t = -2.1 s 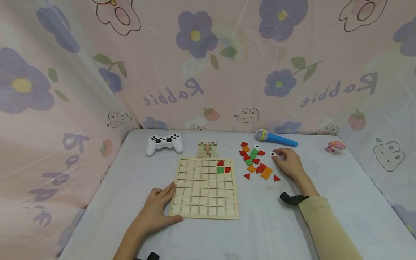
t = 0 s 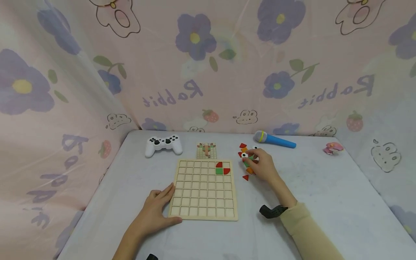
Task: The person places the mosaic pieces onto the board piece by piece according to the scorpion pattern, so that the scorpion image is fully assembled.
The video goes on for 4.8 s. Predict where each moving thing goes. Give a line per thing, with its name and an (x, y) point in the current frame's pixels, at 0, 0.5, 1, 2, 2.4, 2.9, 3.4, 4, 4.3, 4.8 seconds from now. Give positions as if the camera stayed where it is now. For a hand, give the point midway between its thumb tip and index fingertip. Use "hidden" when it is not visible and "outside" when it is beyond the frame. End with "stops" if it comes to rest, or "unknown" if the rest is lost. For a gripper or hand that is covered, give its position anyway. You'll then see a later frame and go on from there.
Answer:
white eye mosaic tile: (244, 155) (226, 161) (214, 163) stops
right hand: (247, 156) (227, 162) (215, 164) (212, 165) (211, 165) (211, 165) (212, 166) (223, 162) (239, 160) (267, 156)

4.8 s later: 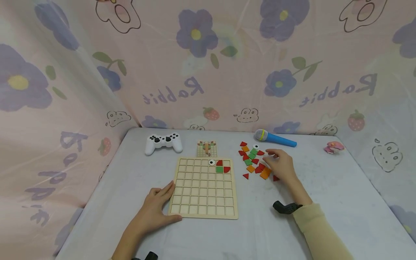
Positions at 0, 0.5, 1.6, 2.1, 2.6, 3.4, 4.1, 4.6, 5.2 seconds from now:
red quarter-circle mosaic tile: (261, 153) (261, 153) (260, 153) (257, 156) (232, 165) (212, 172) stops
right hand: (268, 155) (268, 153) (262, 154) (258, 155) (234, 166) (214, 174) (215, 173) (216, 170) (216, 169)

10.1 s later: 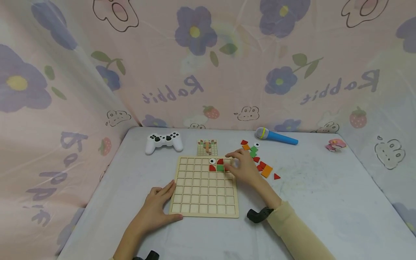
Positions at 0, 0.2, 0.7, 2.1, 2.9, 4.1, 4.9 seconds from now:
orange square mosaic tile: (268, 169) (268, 169) hidden (267, 169) (269, 167) (265, 156) (236, 158)
right hand: (227, 162) (231, 159) (258, 150) (271, 170) (274, 169) (269, 158) (240, 160)

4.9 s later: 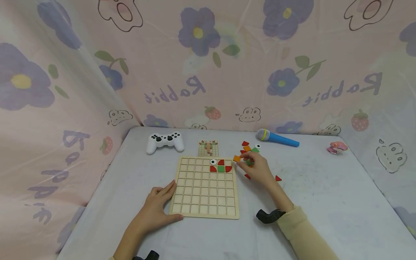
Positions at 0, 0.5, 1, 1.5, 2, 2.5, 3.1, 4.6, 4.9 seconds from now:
orange square mosaic tile: (237, 159) (221, 161) (208, 164) (205, 168) stops
right hand: (241, 161) (224, 163) (211, 167) (209, 170) (209, 170) (209, 169) (209, 168) (267, 159) (270, 163)

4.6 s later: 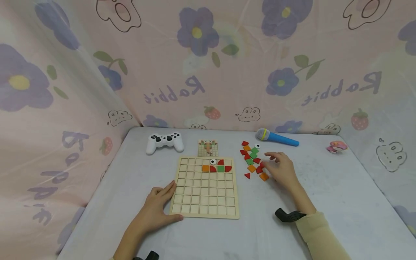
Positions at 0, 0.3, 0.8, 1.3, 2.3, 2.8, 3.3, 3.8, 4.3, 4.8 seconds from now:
red quarter-circle mosaic tile: (262, 165) (262, 165) (262, 165) (262, 164) (261, 161) (259, 158) (245, 159) (224, 160) (209, 162) (197, 165)
right hand: (267, 158) (270, 162) (266, 164) (266, 165) (266, 161) (264, 159) (248, 160) (226, 161) (211, 163) (199, 165)

